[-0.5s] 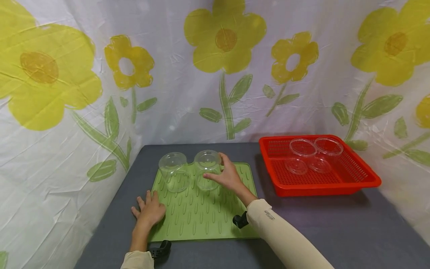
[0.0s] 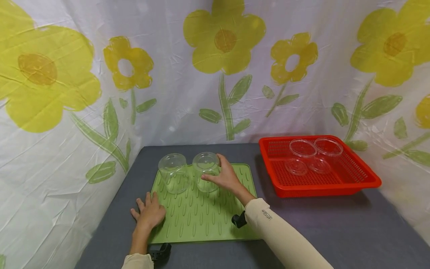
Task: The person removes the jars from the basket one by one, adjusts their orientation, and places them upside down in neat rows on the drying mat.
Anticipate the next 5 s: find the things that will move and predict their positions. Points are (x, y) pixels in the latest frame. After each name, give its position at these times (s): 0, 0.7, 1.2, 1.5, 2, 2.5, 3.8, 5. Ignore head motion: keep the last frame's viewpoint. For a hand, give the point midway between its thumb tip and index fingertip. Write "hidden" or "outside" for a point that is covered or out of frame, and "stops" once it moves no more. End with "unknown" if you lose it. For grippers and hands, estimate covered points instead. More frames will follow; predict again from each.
right hand: (206, 164) (216, 162) (237, 152) (254, 146) (288, 138) (298, 146) (298, 151) (293, 145)

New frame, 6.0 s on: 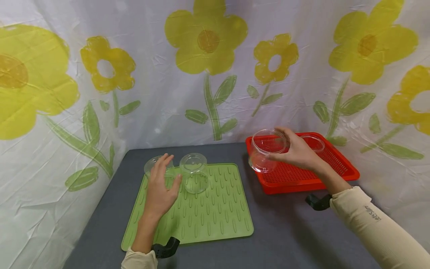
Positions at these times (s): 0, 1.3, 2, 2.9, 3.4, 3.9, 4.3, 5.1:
clear plastic jar: (265, 150) (232, 177) (224, 175) (225, 174) (227, 175) (228, 180) (228, 183) (227, 184)
left hand: (173, 165) (226, 174) (217, 172) (215, 172) (215, 172) (223, 172) (228, 178) (221, 176)
right hand: (266, 142) (231, 169) (230, 170) (227, 174) (229, 175) (228, 182) (227, 185) (230, 183)

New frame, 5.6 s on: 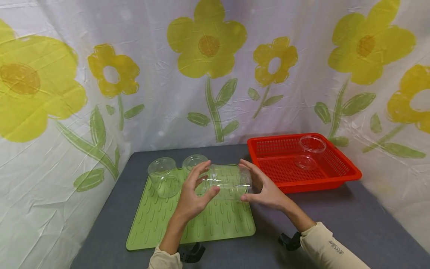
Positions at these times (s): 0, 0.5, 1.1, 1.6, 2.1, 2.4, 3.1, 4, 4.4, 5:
left hand: (211, 174) (210, 175) (218, 179) (228, 186) (228, 188) (227, 188) (219, 183) (196, 185) (178, 194) (162, 202)
right hand: (236, 177) (234, 177) (235, 177) (232, 181) (230, 182) (229, 181) (232, 179) (233, 172) (232, 171) (228, 167)

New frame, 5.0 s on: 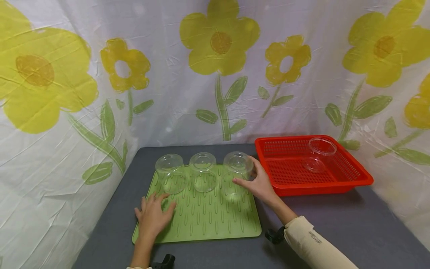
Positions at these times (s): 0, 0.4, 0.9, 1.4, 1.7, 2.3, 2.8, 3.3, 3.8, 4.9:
right hand: (236, 167) (236, 164) (235, 165) (235, 165) (235, 165) (248, 155) (283, 139) (318, 135) (319, 143) (320, 148)

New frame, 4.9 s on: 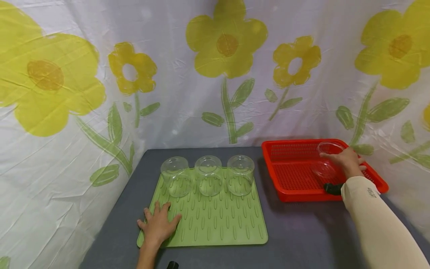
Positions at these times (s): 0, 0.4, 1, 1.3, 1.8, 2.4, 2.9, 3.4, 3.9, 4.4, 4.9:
clear plastic jar: (327, 160) (327, 160) (327, 157) (321, 150) (312, 145) (294, 148) (279, 163) (266, 174) (251, 188) (248, 190) (247, 192)
right hand: (331, 153) (332, 152) (327, 146) (324, 139) (314, 134) (295, 137) (279, 152) (265, 163) (250, 177) (248, 179) (246, 181)

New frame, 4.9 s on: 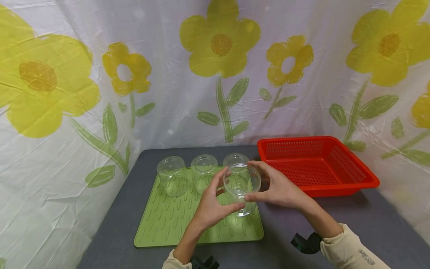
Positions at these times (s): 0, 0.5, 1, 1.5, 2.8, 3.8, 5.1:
clear plastic jar: (241, 189) (236, 186) (231, 181) (232, 184) (237, 196) (231, 197) (234, 205)
left hand: (232, 184) (226, 182) (218, 179) (219, 180) (233, 186) (223, 187) (231, 202)
right hand: (241, 178) (242, 180) (237, 185) (235, 184) (235, 197) (238, 197) (237, 203)

